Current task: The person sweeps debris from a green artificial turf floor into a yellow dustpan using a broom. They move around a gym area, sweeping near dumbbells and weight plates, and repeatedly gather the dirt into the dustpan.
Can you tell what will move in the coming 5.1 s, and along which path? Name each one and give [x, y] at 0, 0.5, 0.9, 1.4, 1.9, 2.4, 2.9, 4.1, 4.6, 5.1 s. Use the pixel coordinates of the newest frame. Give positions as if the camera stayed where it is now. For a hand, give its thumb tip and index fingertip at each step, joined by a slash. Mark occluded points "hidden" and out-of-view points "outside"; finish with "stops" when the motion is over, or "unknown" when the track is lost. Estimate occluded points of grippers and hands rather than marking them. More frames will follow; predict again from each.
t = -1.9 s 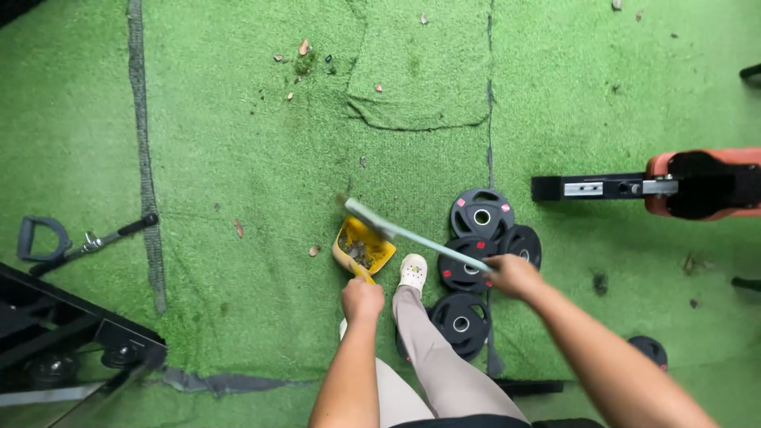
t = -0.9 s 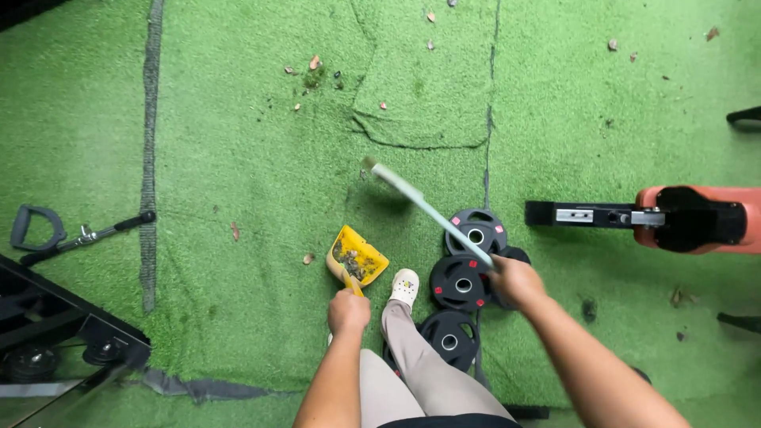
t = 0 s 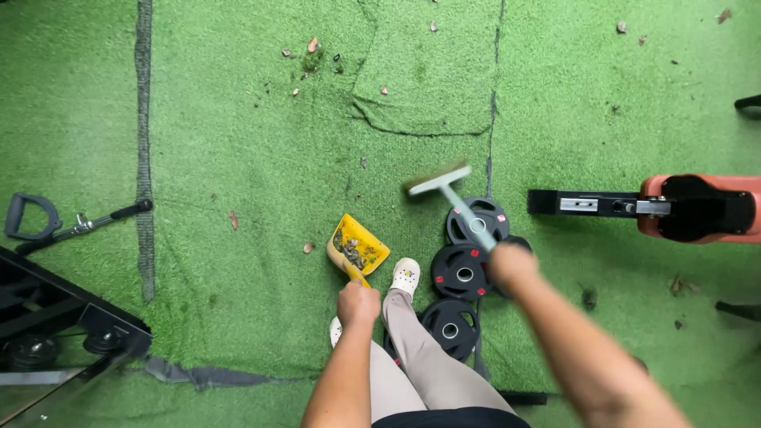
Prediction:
yellow long-handled dustpan: [356, 250] [351, 252] [354, 250] [355, 250] [359, 251] [363, 252] [337, 226] [274, 142] [275, 165] [314, 174]
broom with pale blue handle: [458, 204] [464, 217] [423, 227] [468, 192] [431, 228] [415, 247] [460, 175] [399, 134] [358, 114] [344, 69]
left hand: [368, 292]/[364, 288] [369, 291]/[366, 287] [370, 291]/[365, 289] [366, 292]/[360, 283] [363, 294]/[359, 289] [353, 300]/[353, 294] [282, 293]/[286, 276] [282, 171]/[284, 178] [262, 233]/[261, 225] [342, 262]/[328, 251]
right hand: [494, 266]/[500, 264] [561, 287]/[563, 274] [477, 282]/[476, 280] [532, 261]/[532, 255] [523, 285]/[523, 269] [482, 297]/[479, 292] [535, 234]/[537, 233] [446, 206]/[456, 200] [440, 178]/[449, 171] [435, 45]/[428, 38]

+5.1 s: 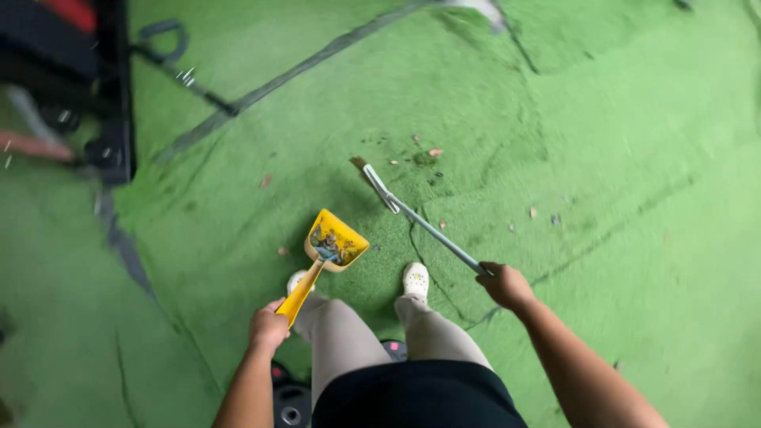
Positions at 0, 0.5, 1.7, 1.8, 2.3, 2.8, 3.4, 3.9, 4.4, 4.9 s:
yellow long-handled dustpan: [333, 245] [335, 298] [332, 318] [332, 316] [345, 333] [343, 345] [341, 369] [308, 418] [285, 420] [279, 415]
broom with pale blue handle: [419, 220] [394, 204] [370, 289] [369, 282] [407, 271] [406, 272] [377, 330] [308, 352] [284, 367] [259, 359]
left hand: [281, 317]/[283, 297] [319, 390]/[315, 369] [343, 373]/[338, 367] [352, 387]/[343, 374] [378, 383]/[375, 379] [379, 363]/[381, 363] outside/[354, 423] outside [317, 416]/[319, 410] [316, 412]/[315, 406]
right hand: [477, 276]/[480, 264] [451, 230]/[452, 216] [447, 284]/[437, 272] [458, 275]/[448, 260] [471, 290]/[468, 279] [490, 299]/[484, 285] [473, 331]/[463, 313] [372, 320]/[363, 301] [318, 326]/[309, 317] [297, 318]/[288, 308]

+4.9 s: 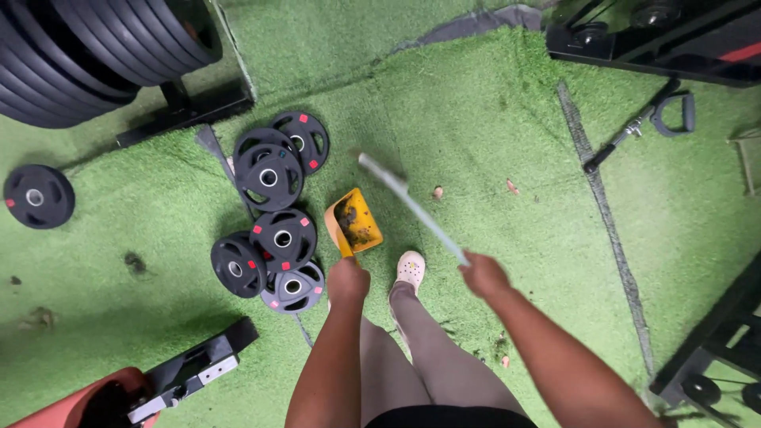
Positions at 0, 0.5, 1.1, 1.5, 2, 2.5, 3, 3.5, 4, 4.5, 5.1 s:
yellow long-handled dustpan: [352, 224] [353, 232] [344, 242] [340, 245] [343, 247] [341, 245] [340, 246] [338, 247] [338, 244] [339, 247] [398, 219]
broom with pale blue handle: [411, 206] [419, 222] [442, 257] [420, 266] [407, 275] [405, 281] [403, 279] [397, 279] [376, 278] [356, 281] [510, 264]
left hand: [356, 270]/[355, 264] [349, 275]/[348, 267] [314, 269]/[320, 283] [319, 275]/[320, 276] [325, 274]/[326, 277] [329, 282]/[331, 273] [330, 281]/[330, 273] [330, 283]/[330, 274] [332, 283]/[332, 274] [312, 281]/[315, 285] [332, 239]/[341, 247]
right hand: [460, 267]/[464, 252] [472, 291]/[475, 274] [483, 346]/[489, 333] [432, 342]/[439, 334] [419, 371]/[427, 356] [428, 376]/[436, 361] [436, 378]/[442, 362] [443, 372]/[448, 357] [415, 373]/[420, 358] [385, 364]/[391, 350] [513, 352]/[522, 344]

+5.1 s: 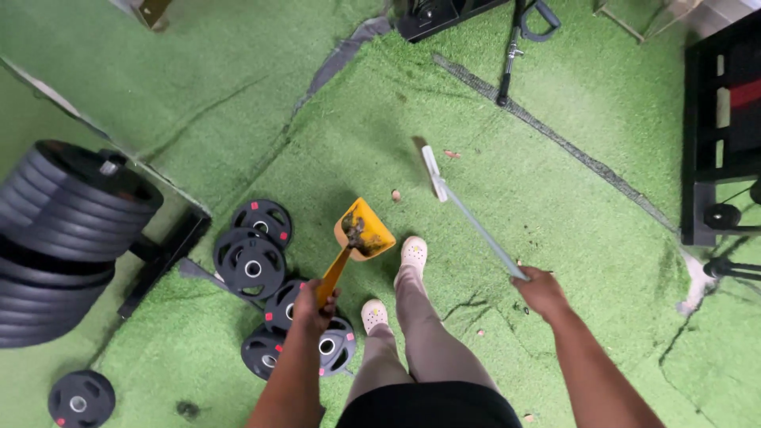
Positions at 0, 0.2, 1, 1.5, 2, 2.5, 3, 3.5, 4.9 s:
yellow long-handled dustpan: [361, 233] [369, 200] [375, 170] [379, 169] [383, 173] [391, 172] [368, 126] [331, 87] [336, 79]
broom with pale blue handle: [466, 213] [471, 188] [462, 189] [429, 192] [414, 187] [486, 192] [478, 177] [460, 164] [384, 135]
left hand: [318, 279]/[331, 281] [338, 245]/[345, 248] [373, 198]/[369, 200] [383, 197]/[381, 199] [379, 203]/[378, 209] [343, 202]/[350, 207] [317, 141]/[322, 153] [302, 104]/[301, 112] [302, 88]/[303, 95]
right hand: [511, 278]/[517, 268] [522, 248]/[526, 241] [514, 252]/[514, 247] [501, 252]/[498, 244] [460, 240]/[461, 237] [547, 249]/[544, 252] [511, 245]/[509, 250] [460, 240]/[474, 238] [383, 212]/[391, 210]

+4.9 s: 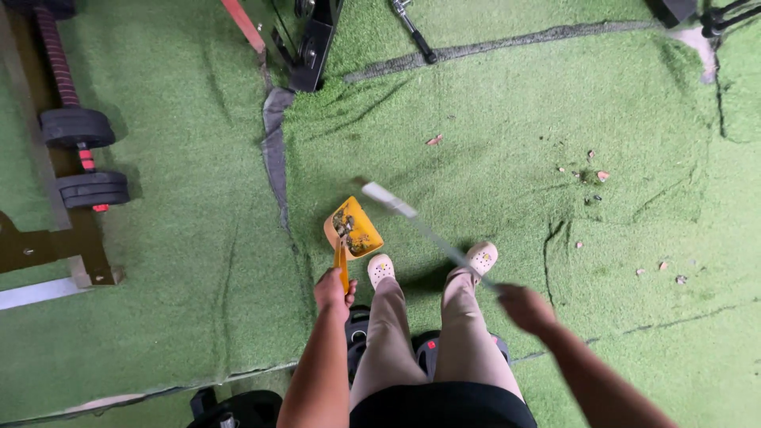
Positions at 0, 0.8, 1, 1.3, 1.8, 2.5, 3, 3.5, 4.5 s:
yellow long-handled dustpan: [351, 232] [344, 229] [343, 228] [353, 229] [409, 158] [442, 90] [447, 84] [440, 80] [437, 83]
broom with pale blue handle: [424, 229] [404, 188] [393, 218] [388, 232] [537, 151] [539, 69] [567, 54] [514, 72] [478, 108]
left hand: [338, 268]/[343, 271] [339, 269]/[344, 270] [337, 269]/[341, 272] [316, 275]/[319, 279] [353, 200]/[360, 208] [426, 116]/[427, 123] [433, 107]/[433, 112] [429, 105]/[428, 109] [425, 105]/[425, 110]
right hand: [499, 300]/[497, 287] [454, 256]/[456, 248] [427, 273]/[429, 265] [466, 295]/[464, 287] [562, 242]/[567, 240] [558, 115]/[553, 123] [595, 110]/[589, 112] [575, 130]/[573, 128] [521, 161]/[519, 165]

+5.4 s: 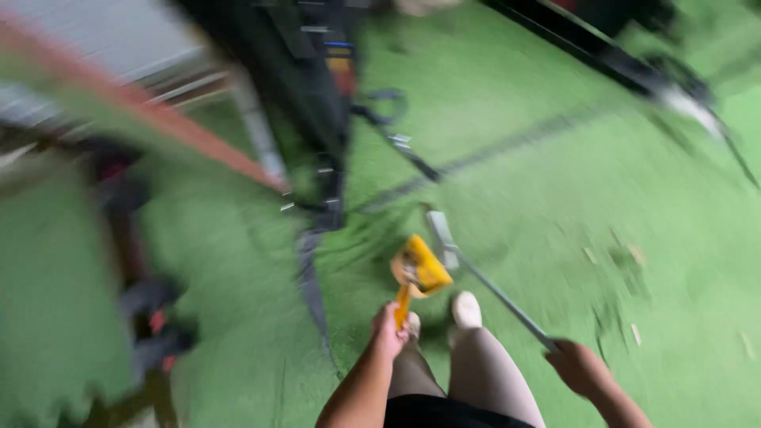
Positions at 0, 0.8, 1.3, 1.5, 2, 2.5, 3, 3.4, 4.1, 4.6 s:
yellow long-handled dustpan: [417, 270] [398, 379] [374, 416] [348, 407] [454, 344] [612, 339] [692, 305] [724, 253] [740, 166] outside
broom with pale blue handle: [482, 279] [449, 257] [429, 303] [415, 336] [532, 332] [671, 379] outside [722, 345] [730, 295] [733, 301]
left hand: [395, 302]/[401, 308] outside outside outside outside [509, 374]/[510, 368] [616, 313]/[608, 316] [652, 252]/[641, 247] [694, 117]/[675, 129] [756, 129]/[746, 141]
right hand: [547, 355]/[549, 347] [513, 244]/[530, 243] [503, 272]/[503, 271] [487, 318]/[503, 321] [574, 390]/[585, 398] outside outside outside [661, 318]/[654, 325] [676, 311]/[669, 315]

